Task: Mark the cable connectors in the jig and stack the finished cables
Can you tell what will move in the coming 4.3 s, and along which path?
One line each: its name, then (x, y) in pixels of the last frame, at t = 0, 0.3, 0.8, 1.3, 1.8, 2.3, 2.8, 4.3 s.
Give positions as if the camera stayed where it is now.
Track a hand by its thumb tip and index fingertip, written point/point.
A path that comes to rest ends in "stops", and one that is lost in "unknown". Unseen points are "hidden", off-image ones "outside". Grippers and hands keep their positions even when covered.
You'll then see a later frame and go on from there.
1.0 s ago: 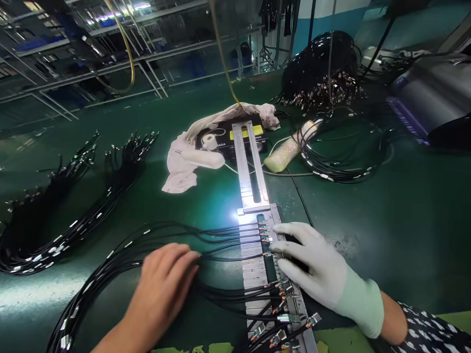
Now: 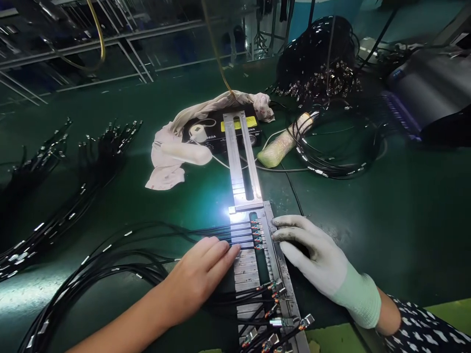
bundle of black cables with connectors: (121, 257) (124, 256) (129, 252) (113, 268) (95, 277) (117, 262) (122, 258) (102, 273)
left hand: (226, 265)/(242, 249) (225, 266)/(241, 249) (222, 260)/(240, 250) (236, 258)/(252, 248) (231, 300)/(237, 289) (224, 267)/(244, 259) (224, 270)/(243, 257) (220, 287)/(226, 283)
right hand: (285, 243)/(275, 242) (285, 243)/(275, 242) (286, 242)/(275, 243) (286, 244)/(276, 246) (290, 253)/(281, 255) (291, 250)/(282, 251) (291, 249)/(281, 250) (291, 255)/(283, 257)

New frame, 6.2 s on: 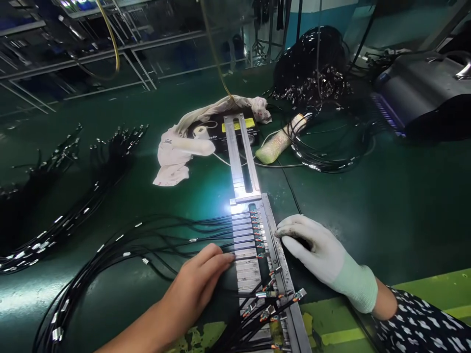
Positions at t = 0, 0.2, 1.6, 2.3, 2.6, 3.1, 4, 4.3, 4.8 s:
bundle of black cables with connectors: (127, 247) (128, 246) (121, 254) (126, 248) (131, 244) (135, 241) (117, 260) (112, 260) (103, 261)
slotted metal jig with hinged lid: (254, 220) (254, 220) (254, 220) (254, 220) (254, 220) (254, 220) (254, 220) (251, 220) (249, 203)
left hand: (225, 268)/(240, 262) (221, 266)/(241, 256) (225, 284)/(234, 282) (229, 274)/(247, 263) (234, 274)/(250, 262) (228, 272)/(246, 260) (250, 272)/(264, 257) (234, 222)/(239, 214) (227, 205)/(227, 202)
right hand: (287, 236)/(279, 240) (286, 237)/(280, 240) (300, 302)/(287, 296) (286, 239)/(280, 243) (286, 236)/(279, 241) (287, 235)/(279, 239) (285, 235)/(278, 238) (267, 232)/(262, 222) (261, 204)/(257, 199)

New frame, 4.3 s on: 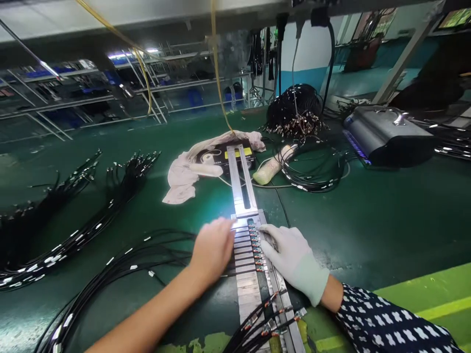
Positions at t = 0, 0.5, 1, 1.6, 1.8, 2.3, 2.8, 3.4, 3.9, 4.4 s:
bundle of black cables with connectors: (132, 261) (126, 261) (91, 279) (101, 265) (109, 259) (133, 236) (135, 237) (151, 226) (159, 221) (160, 221)
slotted metal jig with hinged lid: (250, 233) (248, 218) (248, 215) stops
left hand: (235, 233)/(239, 226) (230, 218)/(229, 216) (182, 322)/(187, 315) (182, 309)/(183, 311) (174, 302)/(172, 310) (204, 268)/(199, 276) (214, 264)/(215, 266) (230, 260)/(238, 258) (225, 263)/(244, 253) (226, 265)/(243, 254)
right hand: (264, 242)/(260, 233) (259, 217)/(256, 213) (258, 222)/(256, 215) (259, 228)/(255, 221) (271, 227)/(268, 214) (282, 222)/(278, 215) stops

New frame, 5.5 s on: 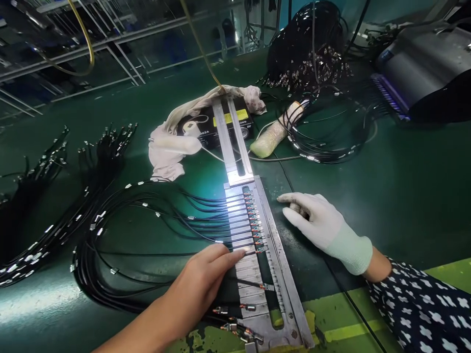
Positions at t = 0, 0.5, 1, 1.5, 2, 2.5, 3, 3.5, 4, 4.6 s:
bundle of black cables with connectors: (103, 243) (111, 234) (94, 251) (105, 244) (85, 264) (81, 270) (92, 262) (111, 244) (94, 261) (87, 269)
left hand: (226, 266)/(247, 255) (221, 267)/(242, 251) (221, 281)/(239, 272) (226, 276)/(244, 263) (210, 303)/(222, 283) (194, 310)/(199, 316) (253, 276)/(258, 274) (250, 281)/(262, 268) (248, 281)/(267, 263) (228, 299)/(244, 293)
right hand: (286, 208)/(279, 203) (286, 209)/(279, 204) (288, 216)/(282, 212) (286, 214)/(281, 212) (295, 223)/(288, 222) (298, 227)/(291, 225) (298, 226)/(292, 226) (298, 224)/(291, 224) (297, 222)/(290, 224) (297, 228)/(291, 228)

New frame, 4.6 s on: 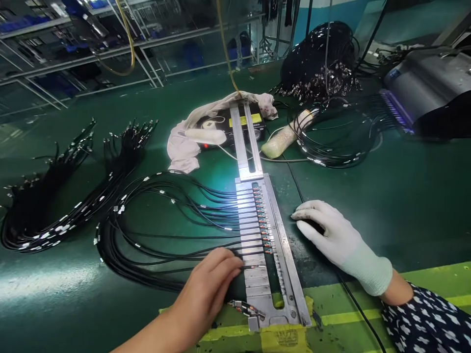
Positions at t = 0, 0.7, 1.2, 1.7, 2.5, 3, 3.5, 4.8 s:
bundle of black cables with connectors: (124, 230) (130, 222) (131, 222) (125, 225) (124, 229) (128, 225) (129, 224) (128, 228)
left hand: (235, 275)/(250, 271) (255, 260)/(270, 262) (250, 271)/(265, 262) (236, 281)/(258, 261) (245, 280)/(260, 273) (254, 279)/(270, 268) (249, 281)/(268, 267) (261, 286)/(279, 267)
right hand: (301, 221)/(295, 222) (301, 218)/(295, 220) (278, 252)/(272, 221) (279, 252)/(273, 226) (285, 243)/(278, 228) (287, 240)/(280, 227) (287, 240)/(280, 227) (291, 245)/(283, 231)

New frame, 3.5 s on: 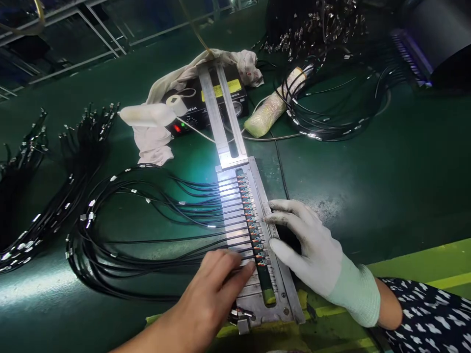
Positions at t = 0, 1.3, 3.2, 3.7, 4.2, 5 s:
bundle of black cables with connectors: (97, 235) (95, 241) (88, 248) (88, 248) (88, 248) (88, 240)
left hand: (236, 284)/(256, 267) (250, 288)/(268, 266) unknown
right hand: (276, 237)/(267, 222) (280, 242)/(271, 226) (258, 223)/(252, 208) (257, 218)/(255, 204) (261, 223)/(256, 204) (264, 219)/(254, 206)

